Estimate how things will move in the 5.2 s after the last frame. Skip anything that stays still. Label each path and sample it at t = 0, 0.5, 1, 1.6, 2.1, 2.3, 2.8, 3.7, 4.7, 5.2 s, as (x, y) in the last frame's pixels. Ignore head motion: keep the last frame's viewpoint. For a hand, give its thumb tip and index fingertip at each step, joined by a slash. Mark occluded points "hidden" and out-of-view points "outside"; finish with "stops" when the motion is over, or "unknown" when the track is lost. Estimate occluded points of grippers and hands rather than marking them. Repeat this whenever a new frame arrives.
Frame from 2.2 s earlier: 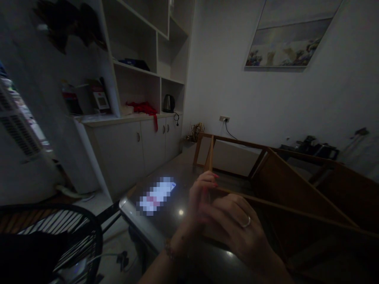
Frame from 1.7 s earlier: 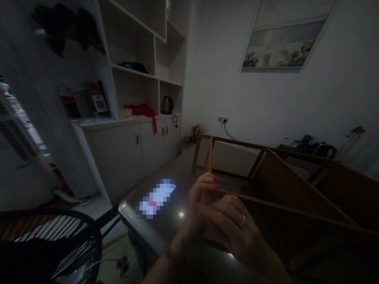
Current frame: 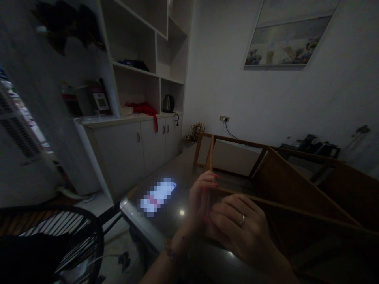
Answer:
small metal hex key: (209, 208) (208, 207) (208, 211) (207, 213) (207, 201) stops
right hand: (210, 214)/(212, 225) (209, 212)/(208, 217) (213, 217)/(206, 217) (206, 218)/(210, 215) (203, 219)/(202, 214) (206, 217)/(203, 214) (200, 215)/(203, 215) (203, 214)/(198, 213) (206, 214)/(195, 209) (209, 216)/(199, 211)

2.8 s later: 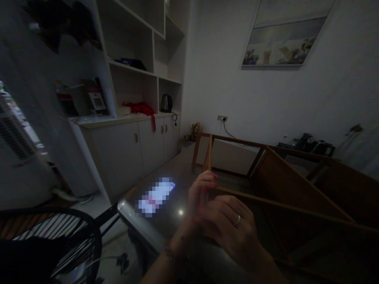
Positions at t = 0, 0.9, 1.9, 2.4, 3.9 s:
right hand: (199, 215)/(202, 215) (202, 214)/(197, 213) (204, 214)/(194, 209) (208, 216)/(198, 211) (213, 222)/(196, 209)

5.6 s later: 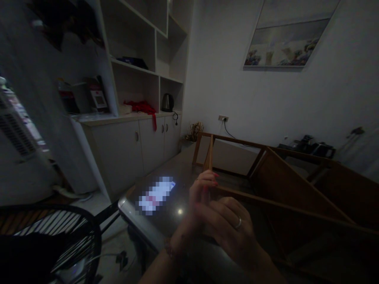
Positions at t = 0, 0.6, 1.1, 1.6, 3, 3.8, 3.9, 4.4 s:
right hand: (207, 212)/(197, 211) (206, 211)/(203, 211) (205, 210)/(205, 209) (206, 209)/(207, 219) (204, 211)/(203, 217) (208, 215)/(198, 208) (210, 215)/(197, 209) (201, 214)/(200, 217)

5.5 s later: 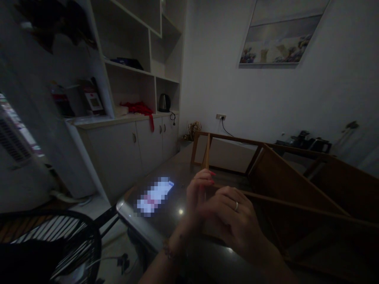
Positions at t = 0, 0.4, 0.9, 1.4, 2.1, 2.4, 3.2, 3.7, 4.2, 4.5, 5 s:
right hand: (207, 210)/(203, 214) (202, 209)/(200, 211) (208, 209)/(190, 194) (209, 208)/(199, 206) (211, 209)/(197, 204) (208, 211)/(195, 205) (209, 207)/(207, 212) (206, 205)/(207, 211) (204, 211)/(199, 208) (210, 214)/(198, 208) (202, 216)/(201, 213)

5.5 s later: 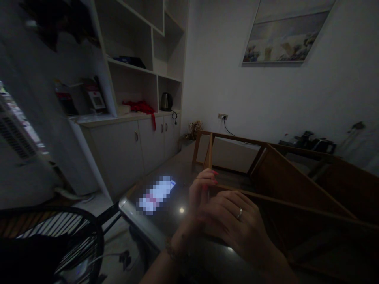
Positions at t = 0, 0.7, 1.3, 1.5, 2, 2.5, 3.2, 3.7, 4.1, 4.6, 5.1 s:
right hand: (202, 214)/(205, 213) (205, 209)/(205, 213) (206, 210)/(204, 209) (205, 207)/(206, 208) (206, 208)/(204, 209) (209, 211)/(199, 207) (206, 214)/(198, 213) (207, 215)/(200, 211) (215, 216)/(205, 213) (208, 210)/(207, 215) (209, 210)/(199, 200)

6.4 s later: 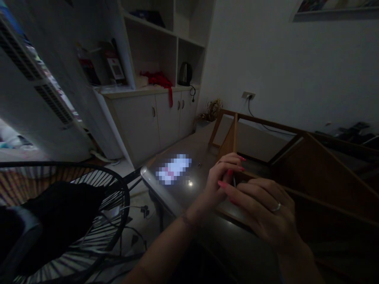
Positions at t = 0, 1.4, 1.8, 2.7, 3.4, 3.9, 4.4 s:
right hand: (234, 195)/(223, 188) (245, 208)/(228, 195) (244, 205)/(227, 194) (224, 195)/(226, 198) (224, 195)/(224, 196) (237, 200)/(220, 186) (235, 199)/(230, 201)

